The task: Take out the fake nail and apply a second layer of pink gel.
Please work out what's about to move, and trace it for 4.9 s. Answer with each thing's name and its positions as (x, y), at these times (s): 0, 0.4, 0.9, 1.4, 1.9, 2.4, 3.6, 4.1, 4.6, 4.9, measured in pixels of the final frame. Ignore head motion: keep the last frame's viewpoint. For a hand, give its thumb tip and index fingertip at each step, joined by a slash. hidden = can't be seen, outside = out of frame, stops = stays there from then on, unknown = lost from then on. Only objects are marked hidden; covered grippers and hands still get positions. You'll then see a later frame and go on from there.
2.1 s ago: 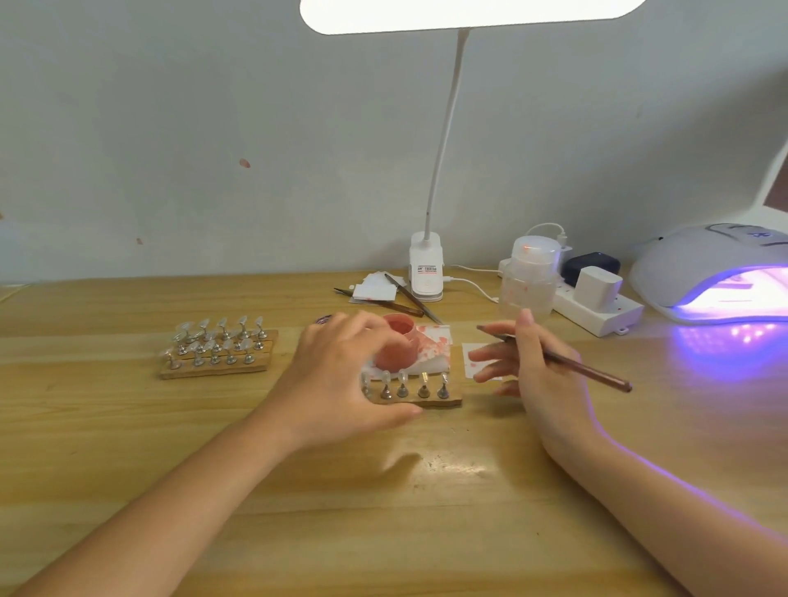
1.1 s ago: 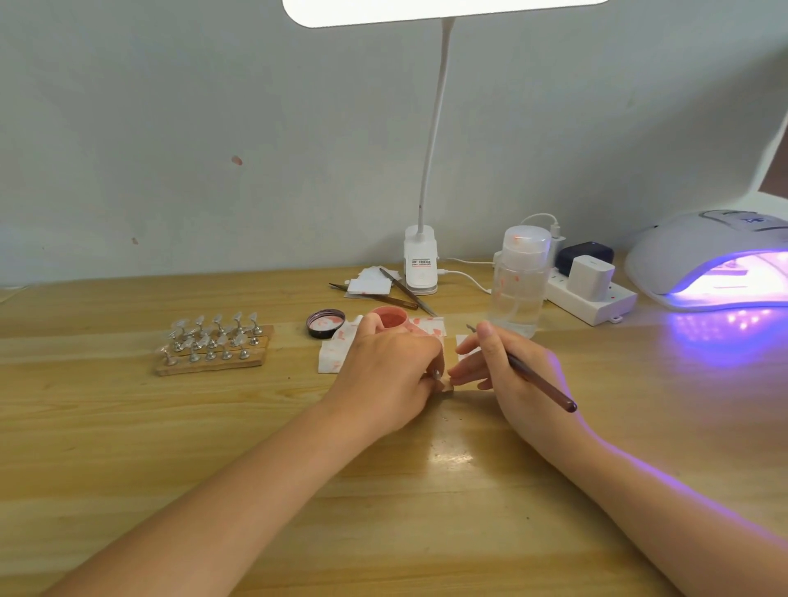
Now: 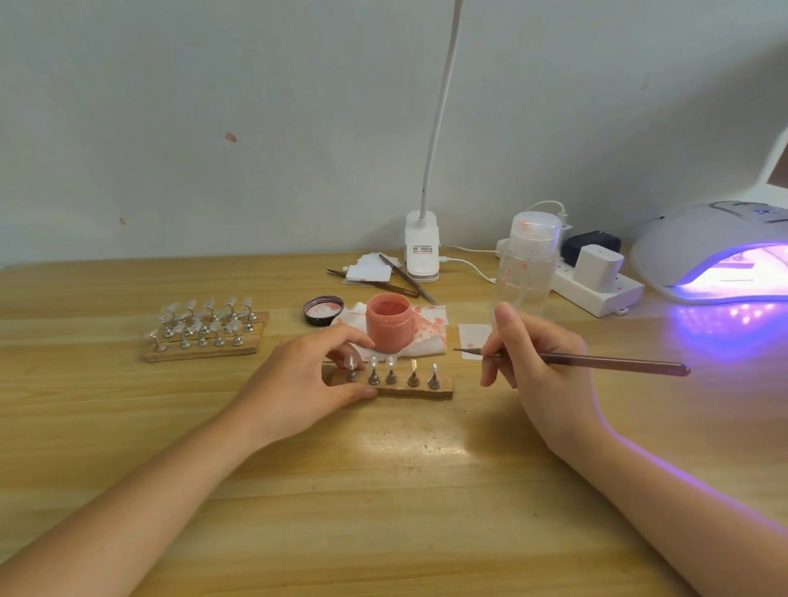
brown nail brush: (571, 361) (550, 383) (550, 374) (546, 365) (544, 358) (546, 364) (537, 380) (538, 385) (548, 383) (545, 383)
right hand: (499, 313)/(483, 360) (475, 331)/(462, 376) (475, 330)/(463, 384) (471, 325)/(457, 372) (479, 316)/(460, 363) (480, 317)/(461, 360) (466, 329)/(460, 377) (469, 332)/(459, 376) (469, 331)/(464, 377) (458, 332)/(460, 377)

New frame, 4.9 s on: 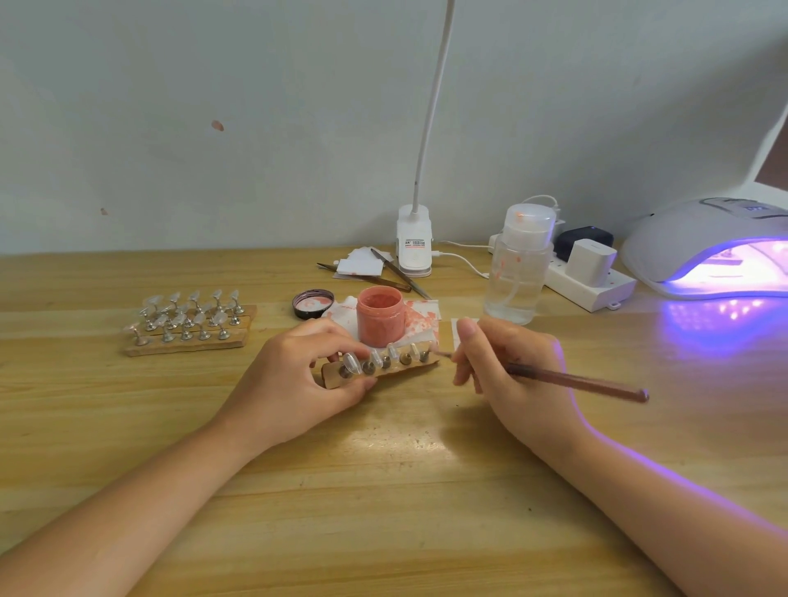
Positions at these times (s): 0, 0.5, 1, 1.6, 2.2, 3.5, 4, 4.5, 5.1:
brown nail brush: (540, 374) (541, 361) (538, 359) (540, 347) (542, 341) (537, 375) (540, 372) (535, 363) (515, 369)
pink fake nail on metal stand: (410, 354) (410, 354) (409, 355) (407, 361) (406, 362) (414, 348) (415, 350) (411, 350) (394, 363)
left hand: (370, 383)/(378, 353) (371, 382)/(378, 354) (371, 383)/(379, 355) (370, 387)/(376, 357) (371, 384)/(380, 354) (372, 373)/(376, 341) (370, 374)/(378, 341) (367, 380)/(377, 345) (358, 383)/(364, 341)
right hand: (452, 322)/(453, 369) (462, 314)/(456, 367) (460, 312)/(455, 368) (472, 310)/(457, 367) (475, 303)/(462, 364) (463, 317)/(451, 367) (465, 318)/(453, 370) (447, 323)/(459, 382) (445, 331)/(448, 329)

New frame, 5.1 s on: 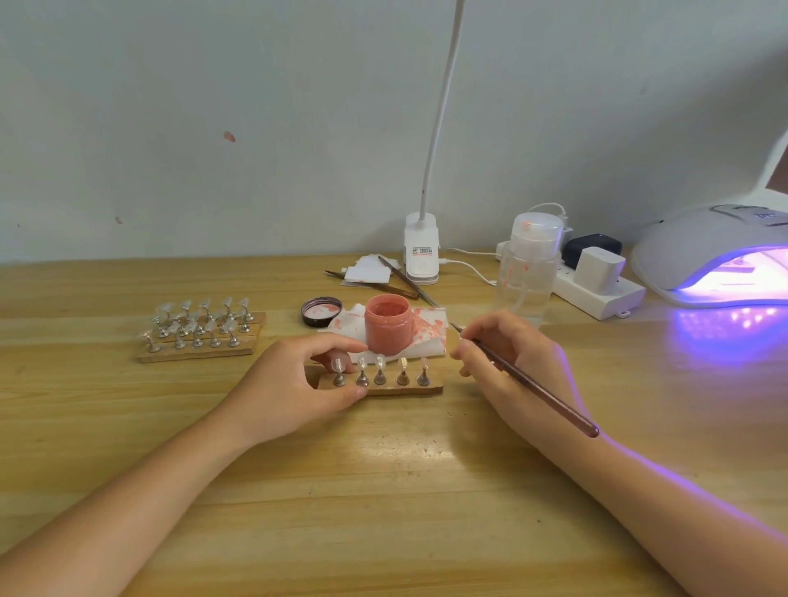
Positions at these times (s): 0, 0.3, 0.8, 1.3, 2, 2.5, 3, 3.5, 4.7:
brown nail brush: (524, 379) (522, 383) (511, 390) (513, 387) (536, 330) (438, 248) (423, 260) (456, 245) (476, 384)
pink fake nail on metal stand: (403, 372) (398, 370) (398, 370) (402, 370) (366, 345) (363, 339) (361, 336) (359, 334) (367, 343)
left hand: (366, 391)/(373, 350) (382, 381)/(382, 343) (412, 377)/(404, 356) (404, 371)/(407, 369) (361, 354)/(373, 343) (361, 346)/(371, 337) stops
right hand: (454, 340)/(456, 338) (453, 337)/(449, 342) (450, 346)/(433, 346) (450, 344)/(431, 341) (471, 292)/(477, 327) (376, 252)/(416, 268) (370, 276)/(401, 284) (404, 252)/(434, 263) (418, 321)/(394, 354)

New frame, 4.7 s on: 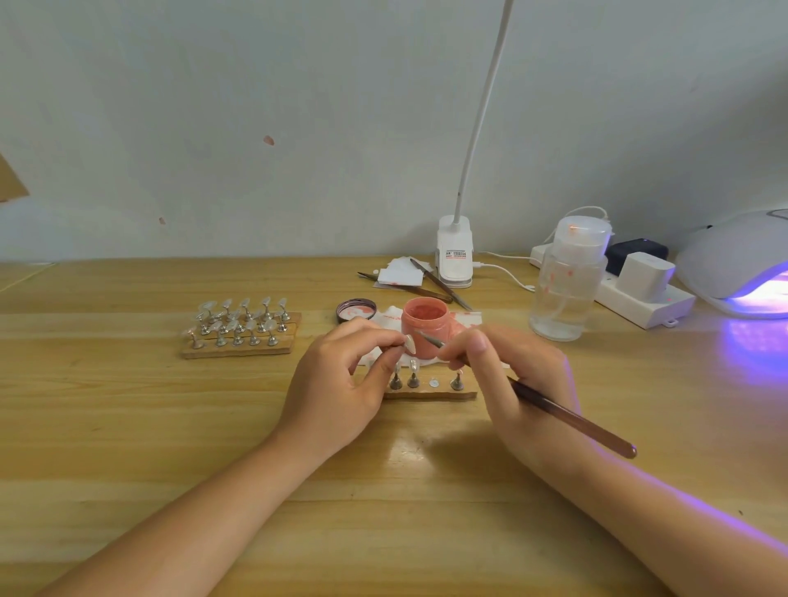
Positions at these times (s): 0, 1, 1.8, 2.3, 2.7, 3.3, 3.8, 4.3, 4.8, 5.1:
brown nail brush: (527, 393) (540, 396) (537, 391) (546, 395) (528, 393) (528, 406) (520, 403) (522, 401) (526, 404) (529, 401)
right hand: (467, 326)/(438, 359) (483, 330)/(443, 368) (488, 325)/(441, 362) (481, 331)/(443, 379) (471, 329)/(439, 372) (460, 337)/(437, 376) (462, 337)/(436, 373) (470, 334)/(438, 367) stops

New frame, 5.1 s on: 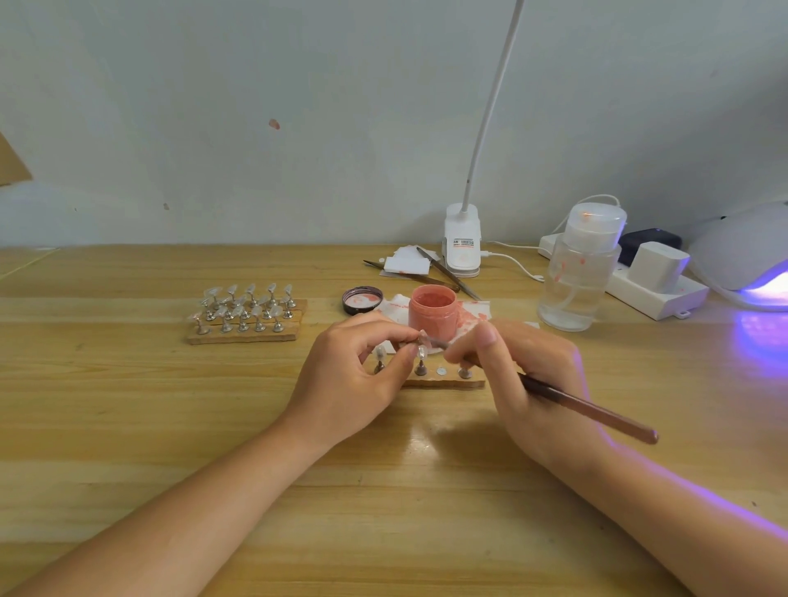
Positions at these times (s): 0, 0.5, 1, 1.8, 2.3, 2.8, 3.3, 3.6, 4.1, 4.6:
brown nail brush: (542, 389) (546, 390) (565, 389) (569, 382) (567, 372) (565, 376) (567, 374) (563, 374) (571, 375) (563, 375)
left hand: (414, 347)/(427, 344) (414, 348)/(429, 341) (416, 347)/(431, 344) (419, 344)/(438, 342) (420, 341)/(439, 339) (419, 341)/(436, 334) (424, 340)/(436, 331) (424, 342)/(434, 331) (421, 338)/(432, 323) (419, 341)/(438, 328)
right hand: (486, 319)/(450, 357) (491, 318)/(450, 358) (493, 320)/(462, 368) (509, 315)/(462, 366) (512, 311)/(465, 371) (488, 308)/(460, 364) (512, 309)/(463, 358) (512, 308)/(461, 354) (514, 309)/(465, 367) (492, 311)/(459, 371)

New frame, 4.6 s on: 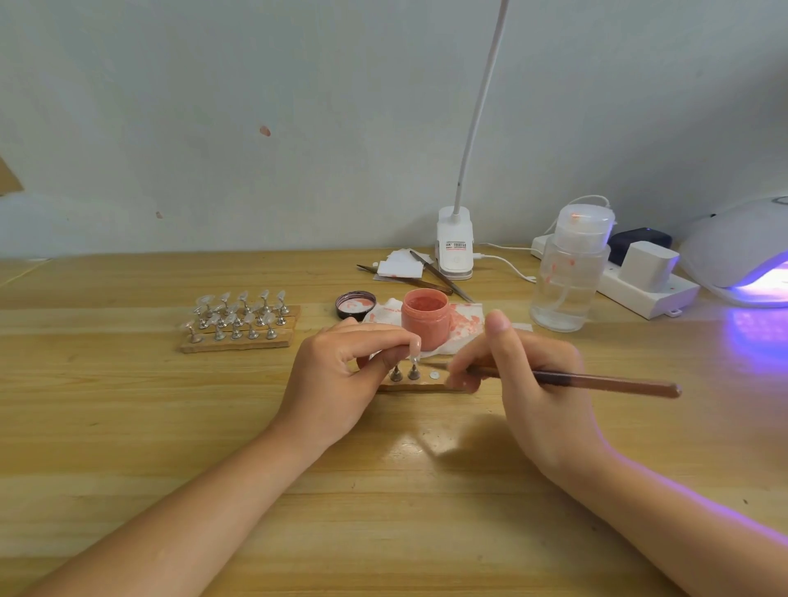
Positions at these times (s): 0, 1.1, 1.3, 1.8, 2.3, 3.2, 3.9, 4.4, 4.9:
brown nail brush: (552, 378) (546, 386) (556, 394) (554, 408) (544, 406) (546, 404) (532, 403) (554, 402) (560, 390)
right hand: (480, 315)/(449, 375) (493, 321)/(448, 364) (493, 327)/(453, 371) (482, 330)/(448, 379) (472, 332)/(444, 378) (479, 333)/(443, 380) (477, 327)/(441, 361) (487, 325)/(453, 370) (500, 322)/(455, 376)

